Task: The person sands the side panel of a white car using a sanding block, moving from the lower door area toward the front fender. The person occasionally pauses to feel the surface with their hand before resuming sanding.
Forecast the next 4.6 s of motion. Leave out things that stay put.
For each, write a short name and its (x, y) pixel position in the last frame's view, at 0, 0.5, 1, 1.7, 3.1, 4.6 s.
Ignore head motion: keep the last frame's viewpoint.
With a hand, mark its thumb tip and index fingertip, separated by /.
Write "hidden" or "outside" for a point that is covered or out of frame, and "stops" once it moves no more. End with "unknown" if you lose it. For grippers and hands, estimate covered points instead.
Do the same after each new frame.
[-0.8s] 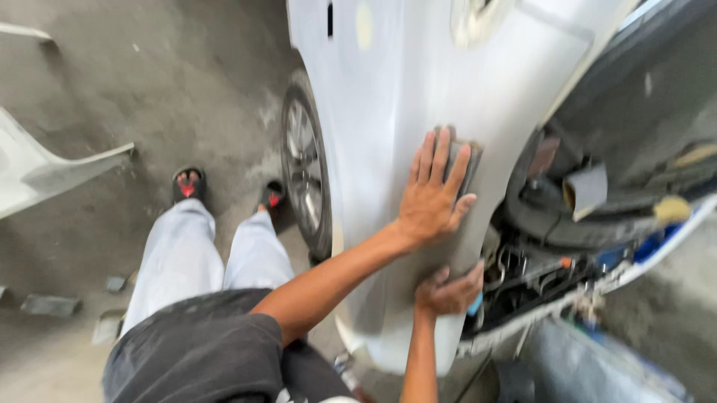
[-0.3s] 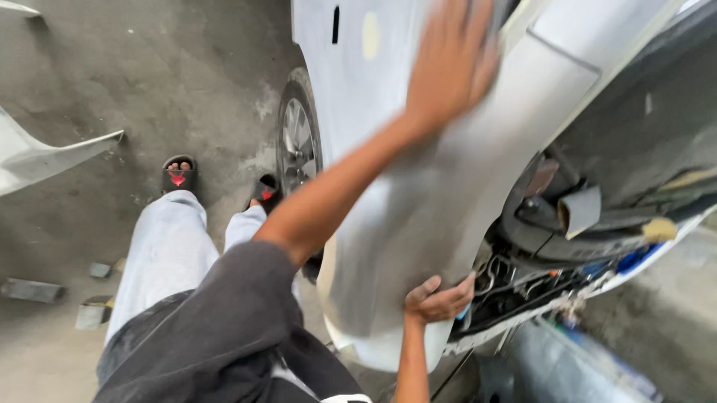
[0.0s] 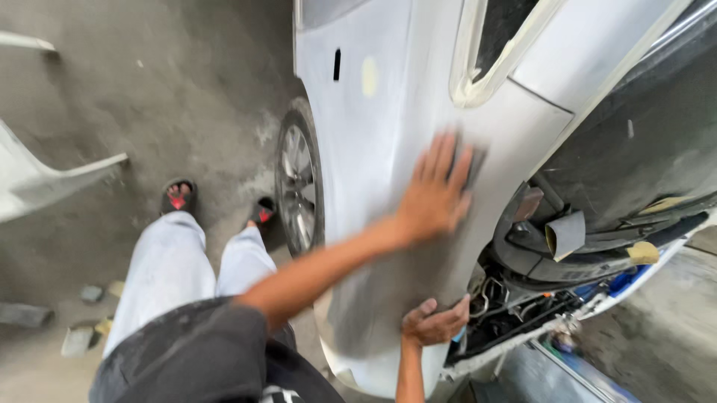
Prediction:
dark gray sanding block: (459, 166) (454, 46) (410, 49) (410, 20) hidden (394, 5)
left hand: (471, 170)/(466, 114) (464, 106)/(458, 57) (426, 93)/(423, 42) (422, 89)/(423, 39) (420, 45)/(420, 1) (400, 61)/(408, 25)

